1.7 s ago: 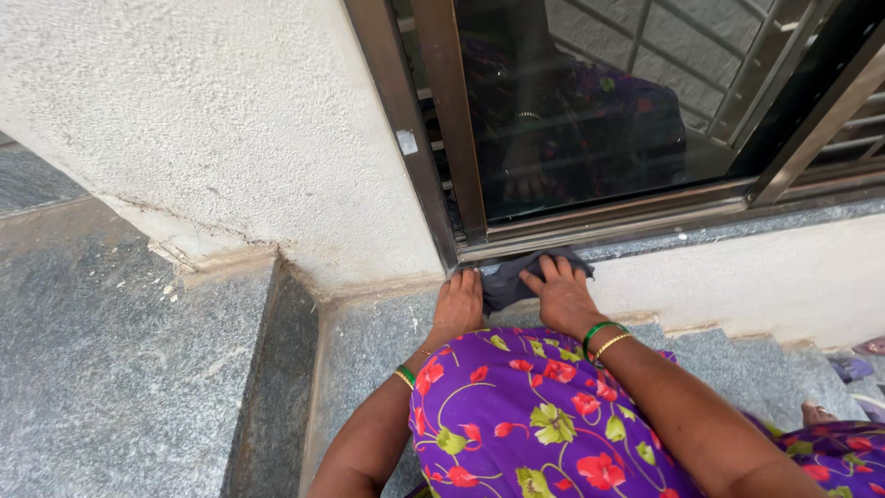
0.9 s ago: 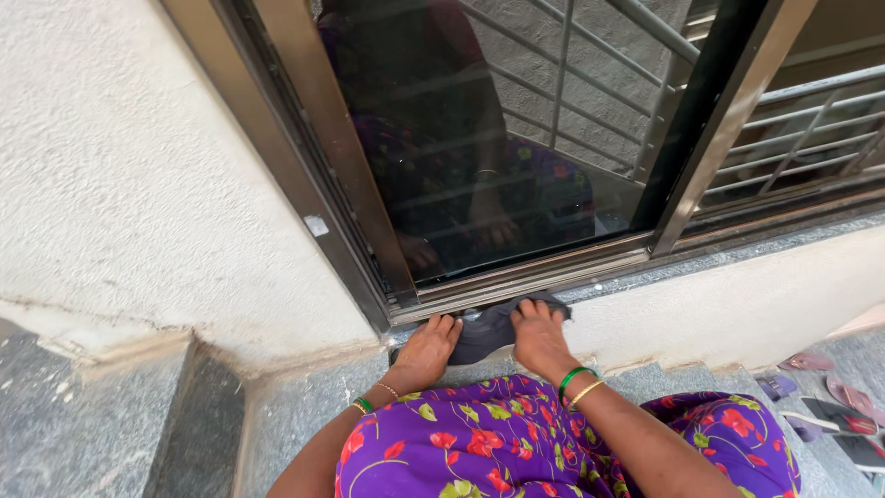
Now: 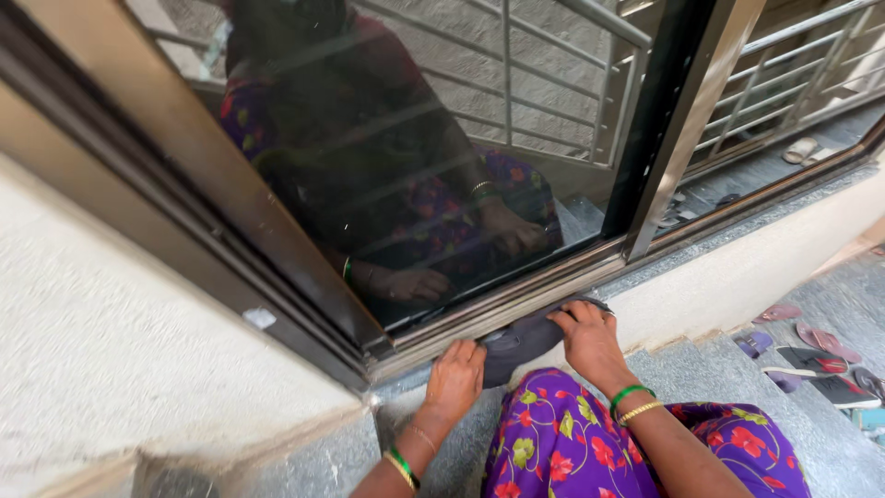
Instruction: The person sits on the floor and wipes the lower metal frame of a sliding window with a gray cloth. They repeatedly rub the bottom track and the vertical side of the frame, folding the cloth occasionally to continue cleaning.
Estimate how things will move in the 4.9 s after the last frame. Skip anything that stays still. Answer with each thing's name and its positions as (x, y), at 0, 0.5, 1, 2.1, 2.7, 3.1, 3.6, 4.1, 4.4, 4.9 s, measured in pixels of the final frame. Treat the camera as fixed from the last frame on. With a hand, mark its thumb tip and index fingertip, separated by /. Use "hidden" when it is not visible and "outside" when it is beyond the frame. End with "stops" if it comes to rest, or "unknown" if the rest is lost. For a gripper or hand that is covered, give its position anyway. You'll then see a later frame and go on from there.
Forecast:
gray cloth: (520, 343) (491, 358) (434, 378) (486, 334) (498, 320) (499, 318) (504, 312) (501, 314) (504, 312) (557, 291)
left hand: (479, 365)/(483, 353) (443, 376)/(451, 368) (395, 396)/(395, 390) (457, 350)/(440, 323) (446, 347)/(450, 326) (475, 343)/(473, 318) (503, 345)/(484, 311) (511, 346)/(491, 314) (525, 345)/(496, 312) (567, 337)/(548, 289)
right hand: (572, 334)/(551, 316) (515, 353)/(516, 336) (471, 364)/(470, 354) (521, 323)/(518, 309) (546, 301)/(534, 294) (538, 305)/(530, 287) (542, 295)/(534, 286) (510, 330)/(505, 298) (519, 332)/(509, 300) (559, 307)/(570, 267)

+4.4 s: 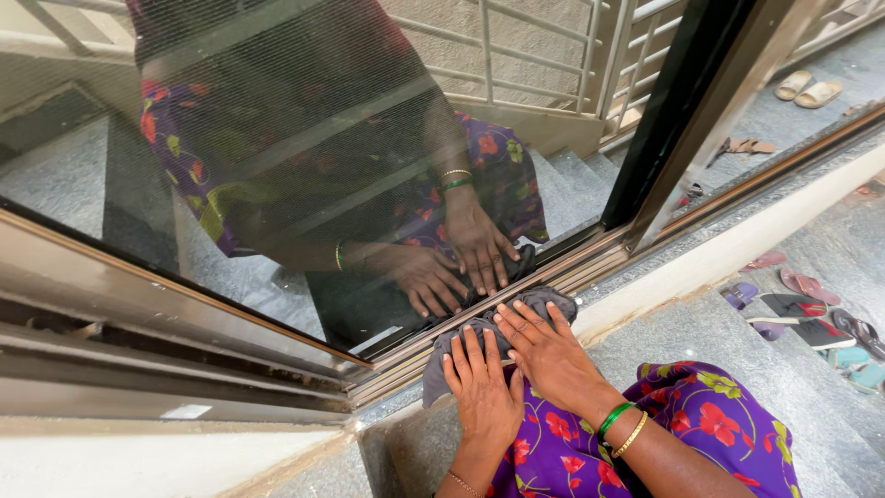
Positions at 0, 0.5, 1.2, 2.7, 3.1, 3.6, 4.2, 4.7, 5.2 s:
gray cloth: (495, 331) (554, 300) (538, 305) (385, 379) (438, 363) (475, 349) (486, 348) (487, 325) (432, 360)
left hand: (520, 368)/(485, 331) (566, 354)/(545, 302) (539, 355)/(529, 306) (400, 430)/(366, 384) (448, 417)/(414, 366) (448, 381)/(434, 353) (439, 359)/(436, 350) (465, 367)/(448, 336) (446, 382)/(408, 354)
right hand: (513, 354)/(500, 317) (556, 316)/(568, 269) (541, 320)/(555, 276) (398, 422)/(380, 380) (475, 378)/(449, 346) (523, 332)/(515, 321) (536, 317)/(527, 310) (530, 315)/(523, 294) (474, 375)/(446, 340)

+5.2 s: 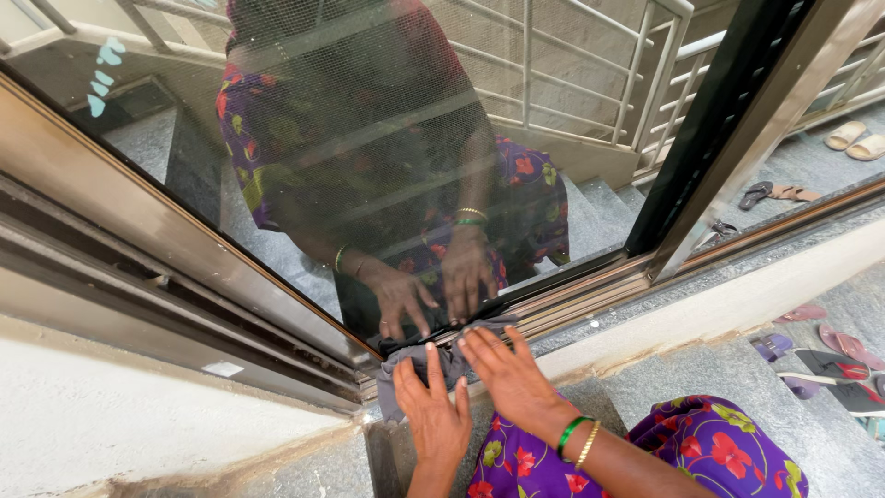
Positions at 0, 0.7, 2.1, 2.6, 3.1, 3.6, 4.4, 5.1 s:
gray cloth: (449, 357) (575, 306) (505, 331) (585, 293) (539, 313) (416, 360) (523, 317) (507, 300)
left hand: (461, 380)/(427, 348) (575, 362)/(558, 315) (517, 371)/(489, 344) (584, 345)/(568, 301) (538, 361)/(527, 328) (436, 395)/(410, 370) (541, 361)/(515, 324) (515, 345)/(488, 318)
right hand: (489, 376)/(465, 339) (622, 299)/(615, 274) (543, 360)/(530, 325) (608, 304)/(625, 272) (549, 339)/(568, 296) (452, 400)/(432, 361) (539, 337)/(563, 289) (513, 315)/(550, 262)

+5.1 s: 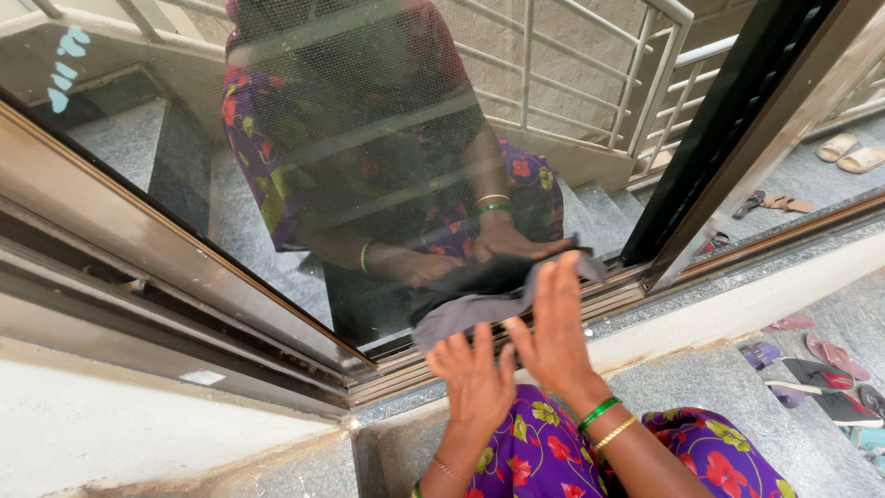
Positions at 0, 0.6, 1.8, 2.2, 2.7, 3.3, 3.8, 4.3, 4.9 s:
gray cloth: (503, 303) (509, 314) (321, 270) (306, 305) (336, 254) (453, 308) (513, 212) (503, 279) (564, 213)
left hand: (510, 350)/(483, 321) (521, 370)/(491, 331) (395, 341)/(322, 309) (418, 380)/(347, 346) (403, 353)/(343, 311) (457, 366)/(415, 328) (497, 279)/(479, 236) (496, 334)/(473, 293) (550, 271)/(549, 229)
right hand: (509, 319)/(549, 266) (524, 324)/(562, 276) (337, 289)/(285, 235) (306, 346)/(239, 325) (340, 266)/(306, 203) (464, 317)/(504, 263) (545, 193)/(619, 129) (532, 270)/(596, 230) (637, 181)/(712, 132)

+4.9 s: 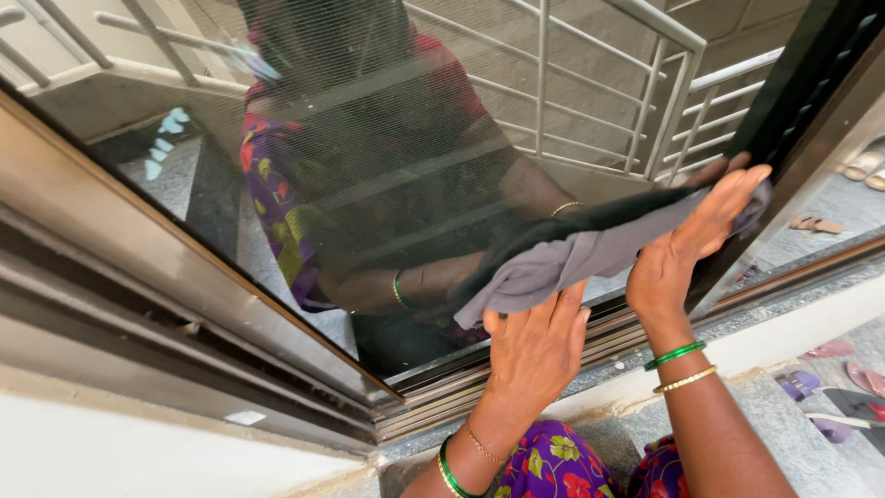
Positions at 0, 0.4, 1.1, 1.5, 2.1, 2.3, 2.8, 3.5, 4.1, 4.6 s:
gray cloth: (595, 253) (565, 309) (485, 336) (567, 313) (414, 372) (463, 333) (541, 293) (414, 342) (479, 303) (571, 260)
left hand: (583, 312)/(581, 270) (553, 368)/(550, 325) (480, 379)/(440, 348) (570, 385)/(550, 332) (449, 387)/(403, 363) (487, 356)/(453, 331) (544, 343)/(522, 310) (439, 353)/(424, 325) (496, 330)/(479, 309) (576, 298)/(567, 289)
right hand: (667, 222)/(740, 174) (626, 291)/(668, 267) (513, 349)/(557, 295) (627, 276)/(694, 256) (466, 389)/(439, 358) (517, 341)/(513, 294) (611, 296)/(662, 242) (489, 367)/(476, 349) (598, 312)/(588, 287) (651, 291)/(649, 268)

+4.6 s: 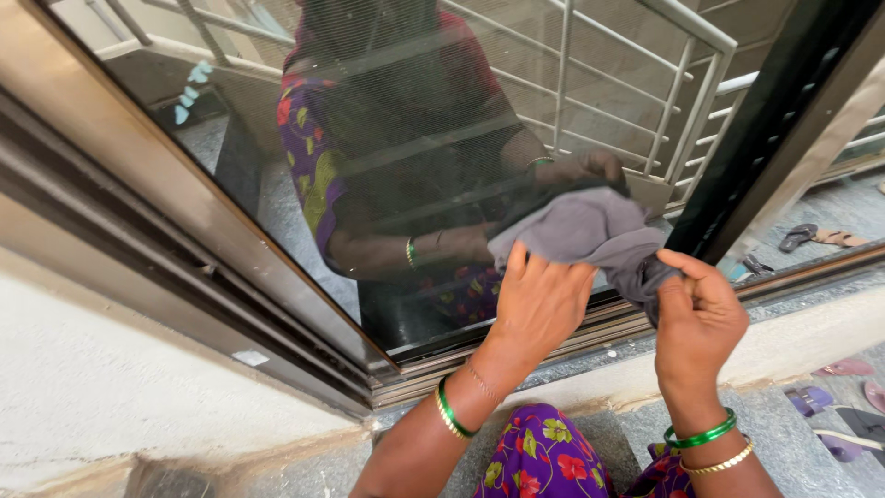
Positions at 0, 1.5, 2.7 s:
gray cloth: (592, 238) (629, 175) (630, 216)
left hand: (593, 274)/(585, 265) (559, 280)/(548, 241) (568, 296)/(565, 259)
right hand: (667, 274)/(668, 251) (677, 115)/(808, 51) (696, 146)/(820, 106)

